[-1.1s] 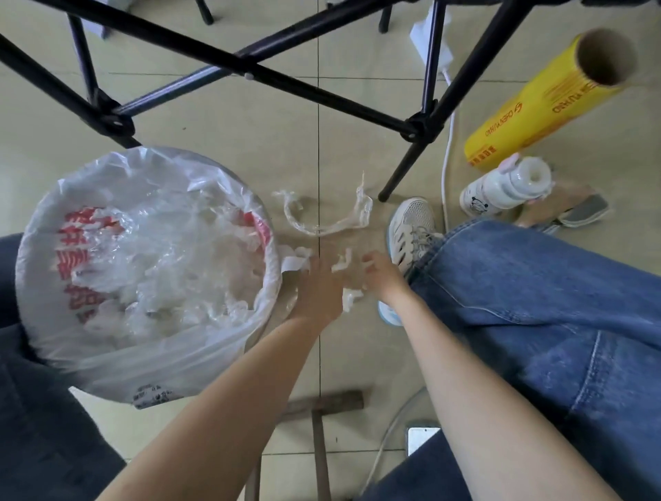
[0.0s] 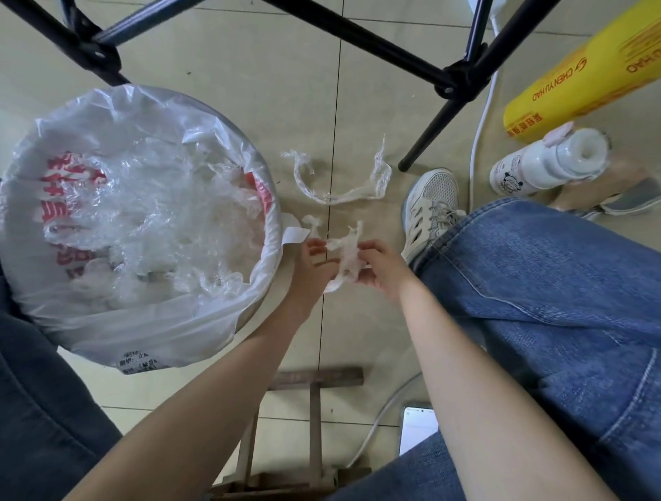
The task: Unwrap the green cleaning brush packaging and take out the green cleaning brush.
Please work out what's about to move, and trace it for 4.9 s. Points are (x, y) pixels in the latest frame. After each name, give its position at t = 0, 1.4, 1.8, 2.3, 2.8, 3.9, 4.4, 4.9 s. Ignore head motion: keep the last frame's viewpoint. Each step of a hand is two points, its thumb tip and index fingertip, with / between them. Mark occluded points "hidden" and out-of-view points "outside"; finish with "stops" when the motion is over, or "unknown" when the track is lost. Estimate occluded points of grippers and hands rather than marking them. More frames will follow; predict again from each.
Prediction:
crumpled wad of clear plastic wrap: (346, 256) (359, 241) (362, 234) (368, 249) (368, 230) (389, 201) (337, 133) outside
left hand: (333, 269)/(328, 245) (340, 266)/(346, 245) (345, 248)/(352, 241) (323, 247)/(325, 227) (359, 224)/(355, 218) (370, 191)/(374, 184) (365, 127)/(350, 66) outside
right hand: (359, 257)/(352, 250) (362, 239)/(359, 227) (362, 222)/(366, 233) (358, 228)/(365, 232) (368, 220)/(369, 206) (387, 173)/(377, 181) (374, 87)/(311, 107) (34, 145)/(93, 61)

